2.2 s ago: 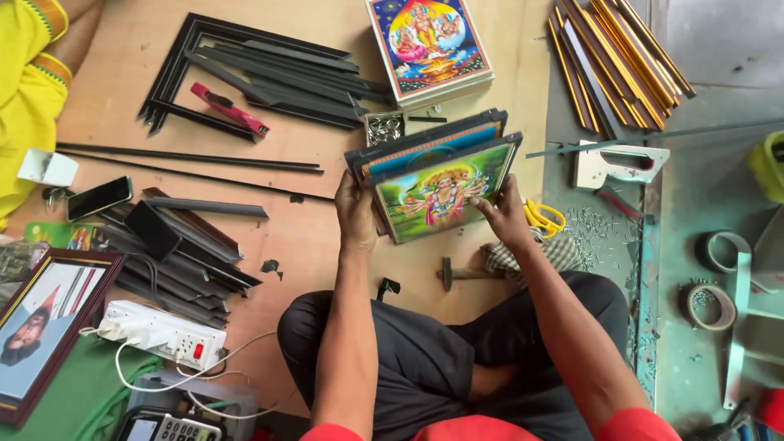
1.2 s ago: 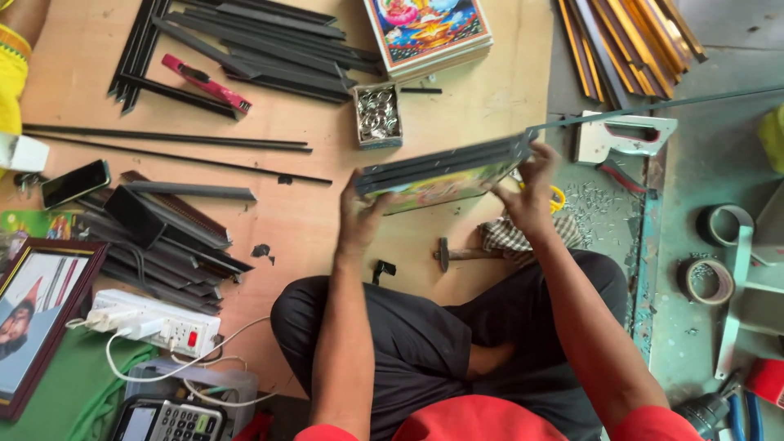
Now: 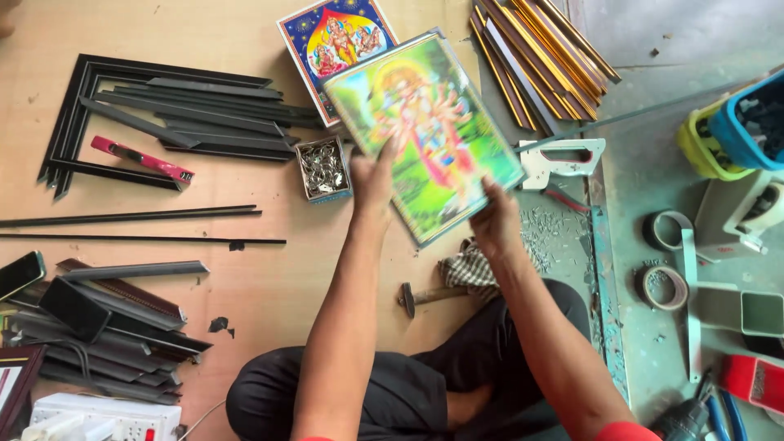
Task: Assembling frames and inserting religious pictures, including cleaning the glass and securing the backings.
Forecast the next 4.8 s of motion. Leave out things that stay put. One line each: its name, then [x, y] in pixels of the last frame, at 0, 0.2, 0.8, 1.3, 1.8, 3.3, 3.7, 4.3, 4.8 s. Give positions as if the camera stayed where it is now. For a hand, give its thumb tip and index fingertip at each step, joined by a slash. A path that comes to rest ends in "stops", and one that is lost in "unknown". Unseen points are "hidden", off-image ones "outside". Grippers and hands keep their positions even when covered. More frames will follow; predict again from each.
stack of black-framed deity pictures: [424, 137] [457, 111] [483, 67] [480, 73] [466, 107] stops
small box of metal hangers: [323, 169] [323, 169] [314, 168] [312, 173] [262, 168] [285, 172] stops
blue deity picture panel with glass: [337, 47] [337, 47] [337, 47] [337, 47] [337, 47] [269, 292] [280, 292] [353, 256] [340, 274]
checkered cloth: [470, 268] [470, 268] [470, 268] [470, 268] [470, 268] [275, 219] [363, 266] [321, 233] [456, 231]
left hand: [394, 138]/[392, 133] [403, 134]/[379, 124] [347, 203]/[328, 168] [336, 204]/[324, 180] [318, 155]/[288, 136] [218, 261]/[221, 238] [233, 260]/[223, 241] [303, 227]/[298, 220] [267, 254]/[264, 249]
right hand: [486, 179]/[480, 172] [506, 141]/[504, 142] [521, 96]/[521, 97] [512, 105]/[506, 110] [425, 89]/[441, 66] [285, 252]/[287, 233] [372, 288]/[375, 280] [347, 246]/[334, 224] [463, 218]/[462, 200]

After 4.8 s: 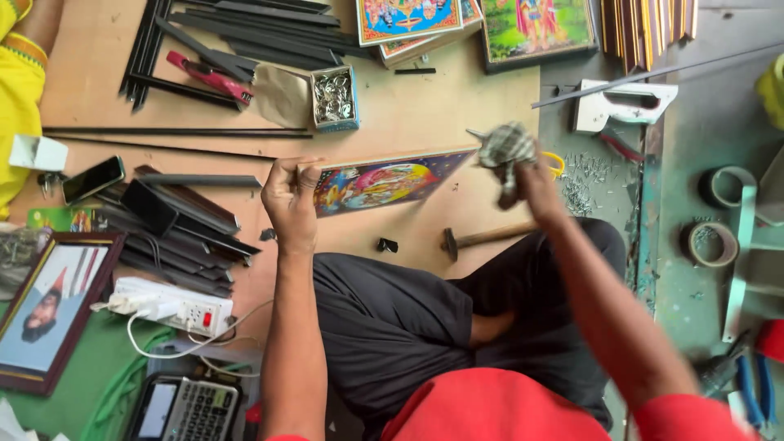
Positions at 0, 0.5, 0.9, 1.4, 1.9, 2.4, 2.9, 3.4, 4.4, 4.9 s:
blue deity picture panel with glass: [386, 181] [476, 158] [414, 175] [386, 186] [400, 154] [379, 162] [380, 162] [372, 158] [352, 172] [371, 153]
checkered cloth: [506, 153] [389, 162] [410, 169] [468, 131] [631, 215] [548, 193] stops
long black edging strip: [655, 74] [655, 74] [655, 74] [655, 74] [655, 74] [655, 74] [716, 40] [616, 63] [501, 112] [458, 112]
left hand: [316, 159]/[313, 155] [391, 182]/[387, 165] [390, 169]/[388, 156] [452, 125]/[455, 110] [318, 145]/[324, 150] [301, 162]/[309, 165] [300, 158]/[312, 165] [294, 160]/[310, 163] [293, 166]/[305, 149] [280, 178]/[306, 133]
right hand: [512, 149]/[513, 129] [392, 195]/[380, 147] [456, 168]/[424, 151] [493, 138]/[496, 93] [628, 214]/[629, 170] [567, 92]/[558, 90] [565, 111]/[558, 92] [472, 108]/[461, 89] [418, 142]/[416, 137] [313, 170]/[320, 163]

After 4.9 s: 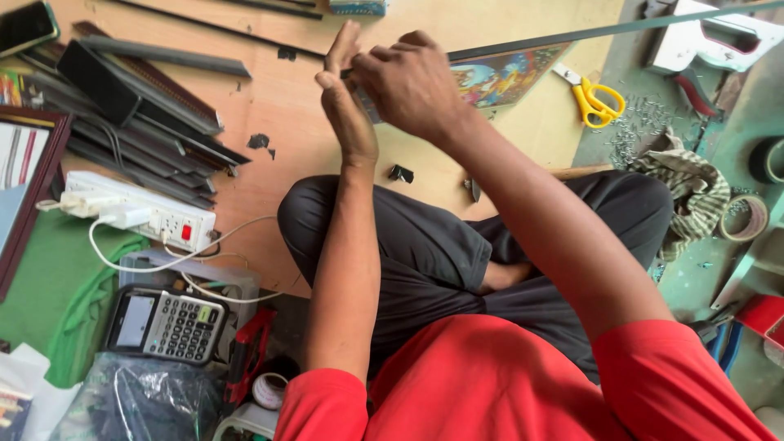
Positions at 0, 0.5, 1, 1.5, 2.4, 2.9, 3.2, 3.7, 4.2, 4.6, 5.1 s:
blue deity picture panel with glass: [478, 81] [462, 85] [414, 108] [412, 109] [431, 111] [421, 113] [424, 114] [415, 113] [453, 105] [464, 106] [463, 106]
long black edging strip: [570, 37] [620, 33] [632, 50] [616, 52] [613, 46] outside stops
yellow-handled scissors: [588, 93] [588, 93] [588, 93] [591, 78] [549, 132] [553, 111] [583, 102] [579, 115] stops
left hand: [316, 88]/[350, 26] [340, 68]/[328, 38] [518, 74]/[535, 37] [541, 81]/[545, 69] [557, 58]/[551, 61] [535, 78]/[548, 70] [540, 87]/[561, 36] [520, 81]/[532, 42] [433, 99]/[428, 83] [448, 98]/[445, 86] [456, 95]/[448, 84]
right hand: [354, 83]/[362, 74] [567, 46]/[557, 40] [550, 75]/[530, 74] [616, 111]/[620, 91] [539, 183]/[539, 155] [559, 158]/[560, 144] [592, 131]/[596, 119] [541, 83]/[542, 69] [627, 87]/[627, 80] [636, 133]/[641, 127] [664, 131]/[671, 109]

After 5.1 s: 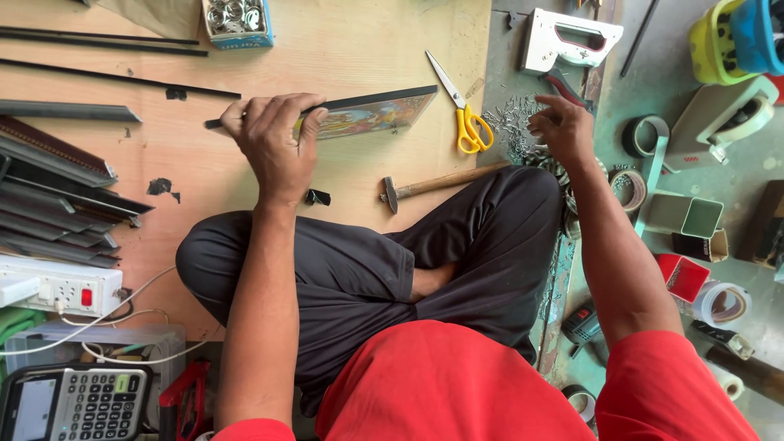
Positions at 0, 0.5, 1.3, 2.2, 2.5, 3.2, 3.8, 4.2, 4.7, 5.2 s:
blue deity picture panel with glass: [337, 118] [338, 118] [333, 124] [323, 122] [323, 124] [334, 117] [334, 117] [337, 122] [341, 115] [363, 107]
wooden-handled hammer: [441, 183] [441, 183] [441, 183] [441, 183] [441, 183] [434, 170] [406, 106] [411, 120] [405, 112] [448, 176]
left hand: [327, 108]/[318, 98] [329, 106]/[321, 101] [328, 108]/[321, 106] [326, 110]/[321, 103] [328, 110]/[323, 106] [331, 107]/[325, 109] [329, 110]/[326, 108] [330, 114]/[324, 113] [321, 116]/[324, 113] [373, 103]/[344, 86]
right hand: [535, 117]/[537, 98] [540, 115]/[541, 110] [395, 94]/[397, 90] [323, 105]/[325, 96] [335, 114]/[317, 105] [431, 180]/[432, 170] [425, 125]/[419, 92] [432, 138]/[422, 109] [420, 130]/[408, 95] [438, 180]/[435, 168]

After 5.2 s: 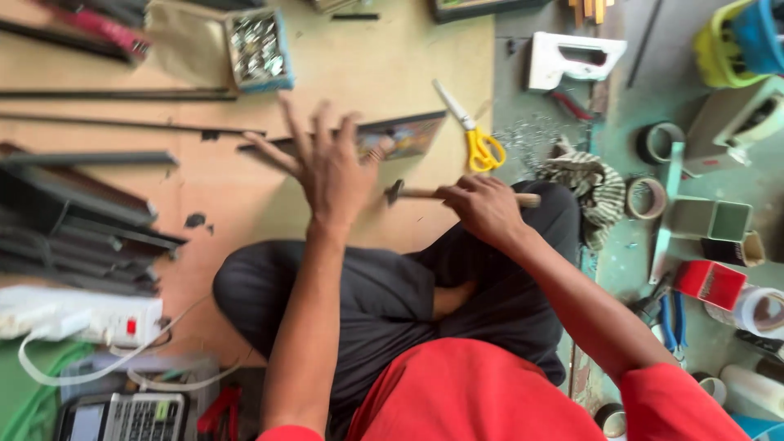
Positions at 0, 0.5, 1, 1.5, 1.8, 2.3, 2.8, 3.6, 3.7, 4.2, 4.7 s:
blue deity picture panel with glass: [374, 137] [350, 116] [364, 128] [345, 131] [338, 134] [364, 124] [349, 131] [338, 136] [336, 138] [337, 139] [328, 138]
long black edging strip: [644, 43] outside [704, 27] [572, 39] [543, 43] [427, 79] [503, 66] [591, 45] [596, 49] [597, 40] hidden
yellow-handled scissors: [473, 132] [473, 132] [473, 132] [473, 132] [473, 132] [473, 132] [473, 132] [478, 120] [476, 121] [478, 178] [466, 123]
left hand: [383, 133]/[355, 120] [278, 133]/[268, 110] [281, 122]/[287, 124] [268, 129]/[274, 128] [274, 129]/[281, 129] [243, 172]/[232, 88] [260, 118]/[228, 89] [443, 86]/[449, 73] [444, 90]/[446, 76] [437, 73]/[439, 68] [433, 78]/[437, 71]
right hand: [449, 199]/[445, 189] [665, 82]/[693, 76] [622, 57]/[624, 32] [420, 89]/[405, 77] [420, 96]/[404, 75] [267, 140]/[261, 130] [444, 76]/[431, 67] [483, 152]/[500, 135] [482, 150]/[498, 132] [484, 228]/[477, 200] [475, 165]/[471, 147]

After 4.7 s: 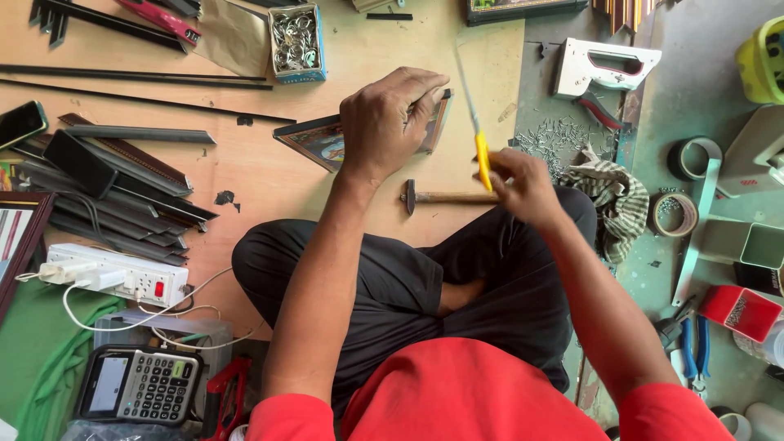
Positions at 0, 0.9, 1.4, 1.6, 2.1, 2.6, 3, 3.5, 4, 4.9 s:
blue deity picture panel with glass: [333, 138] [387, 134] [391, 133] [384, 134] [379, 137] [359, 142] [362, 138] [365, 142] [380, 136] [378, 134]
yellow-handled scissors: [478, 135] [491, 153] stops
wooden-handled hammer: [453, 197] [453, 197] [453, 197] [453, 197] [453, 197] [453, 197] [453, 197] [453, 197] [454, 196] [465, 122]
left hand: [438, 87]/[443, 80] [364, 121]/[363, 114] [375, 127]/[360, 114] [362, 123]/[355, 114] [365, 119]/[359, 114] [360, 123]/[353, 114] [361, 120]/[357, 112] [372, 123]/[366, 122] stops
right hand: [482, 176]/[480, 158] [456, 110]/[455, 94] [540, 157]/[545, 148] [548, 145]/[550, 140] [546, 104]/[551, 109] [371, 112]/[374, 111] [372, 113]/[371, 111] [382, 128]/[363, 119] [459, 204]/[455, 188] [478, 152]/[461, 121]

